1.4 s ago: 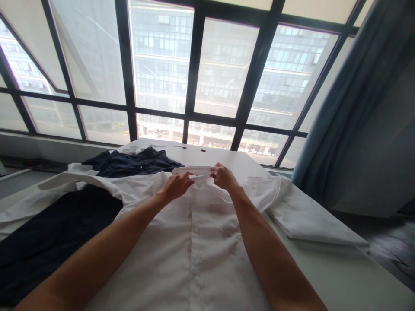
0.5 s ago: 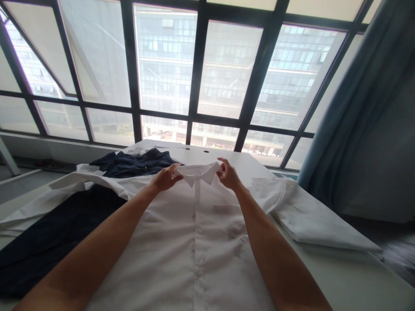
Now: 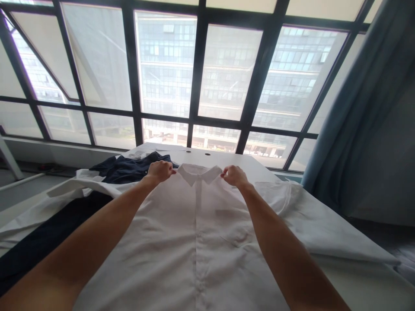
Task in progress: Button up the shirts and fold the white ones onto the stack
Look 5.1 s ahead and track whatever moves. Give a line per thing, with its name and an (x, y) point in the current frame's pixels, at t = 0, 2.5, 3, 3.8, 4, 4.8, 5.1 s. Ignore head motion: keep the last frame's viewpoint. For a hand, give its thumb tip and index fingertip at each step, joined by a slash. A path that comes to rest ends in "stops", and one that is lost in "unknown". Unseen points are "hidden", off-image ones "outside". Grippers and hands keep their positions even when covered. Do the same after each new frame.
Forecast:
white long-sleeved shirt: (197, 238) (192, 277) (186, 282) (192, 257) (193, 253) (191, 248) (191, 248)
left hand: (175, 171)/(171, 171) (152, 201)/(160, 197) (139, 198)/(148, 198) (167, 173)/(161, 176) unknown

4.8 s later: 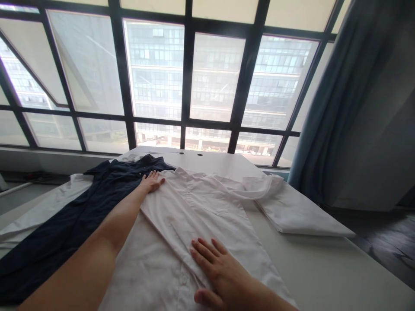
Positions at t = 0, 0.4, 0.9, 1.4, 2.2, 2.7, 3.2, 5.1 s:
white long-sleeved shirt: (184, 235) (184, 235) (184, 235) (184, 235) (184, 239) (181, 241) (184, 248) (185, 246)
left hand: (165, 179)/(160, 173) (170, 198)/(169, 190) (167, 178)/(164, 174) (163, 189)/(160, 182) (151, 200)/(149, 192) (150, 197)/(150, 191) (175, 211)/(175, 191) (156, 238)/(152, 237)
right hand: (193, 302)/(186, 251) (192, 287)/(187, 251) (193, 283)/(188, 251) (193, 284)/(189, 250) (262, 185)/(270, 184) (239, 165)/(238, 163) (210, 228)/(202, 223) (229, 203)/(229, 204)

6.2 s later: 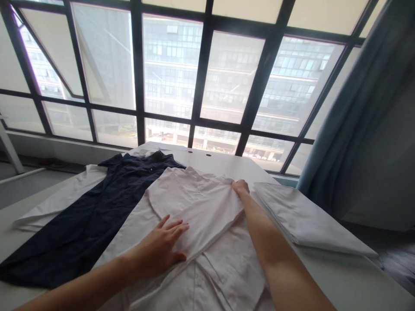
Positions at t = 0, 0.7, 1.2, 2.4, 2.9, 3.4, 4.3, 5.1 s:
white long-sleeved shirt: hidden (195, 233) (195, 233) (198, 240) (207, 242) (214, 250) (201, 254) (203, 246)

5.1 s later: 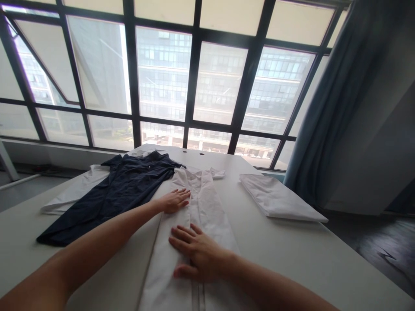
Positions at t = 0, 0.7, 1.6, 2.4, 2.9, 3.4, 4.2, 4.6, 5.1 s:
white long-sleeved shirt: (195, 223) (195, 223) (195, 223) (196, 231) (196, 200) (196, 207) (195, 213) stops
left hand: (188, 202)/(191, 194) (194, 174)/(192, 170) (195, 187)/(196, 182) (163, 256)/(179, 251) (175, 181)/(174, 186) (176, 190)/(173, 189) (165, 238)/(166, 221) (187, 233)/(196, 220) (186, 238)/(191, 221)
right hand: (174, 278)/(168, 239) (176, 274)/(170, 238) (204, 225)/(199, 211) (229, 249)/(219, 241) (215, 193)/(221, 199) (218, 197)/(220, 197) (226, 230)/(225, 213) (204, 221)/(203, 206) (208, 219)/(211, 206)

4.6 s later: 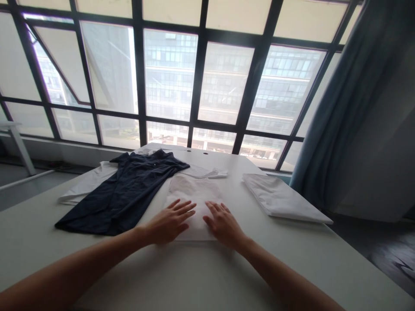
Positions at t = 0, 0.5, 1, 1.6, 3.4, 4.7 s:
white long-sleeved shirt: (196, 209) (196, 209) (196, 209) (196, 209) (275, 191) (278, 194)
left hand: (189, 226)/(198, 215) (188, 231)/(193, 216) (183, 190)/(180, 182) (187, 218)/(190, 205) (173, 201)/(172, 193) (172, 195)/(170, 199)
right hand: (205, 216)/(205, 202) (210, 215)/(213, 203) (196, 190)/(200, 183) (198, 208)/(203, 198) (271, 182)/(277, 185) (229, 205)/(226, 201)

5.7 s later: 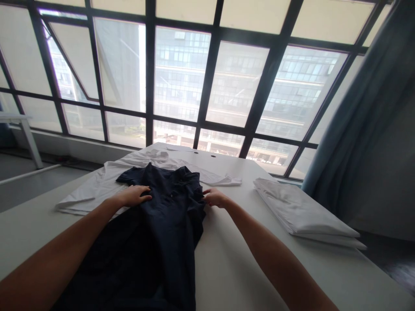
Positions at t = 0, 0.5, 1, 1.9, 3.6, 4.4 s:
navy short-sleeved shirt: (156, 229) (191, 219) (202, 228) (209, 237) (204, 234) (201, 227)
left hand: (152, 197)/(152, 191) (160, 206)/(167, 190) (177, 209)/(179, 199) (117, 266)/(124, 264) (162, 178)/(159, 178) (205, 189)/(203, 191)
right hand: (200, 200)/(202, 198) (248, 175)/(253, 172) (220, 212)/(223, 202) (282, 302)/(278, 294) (244, 195)/(246, 195) (206, 189)/(209, 187)

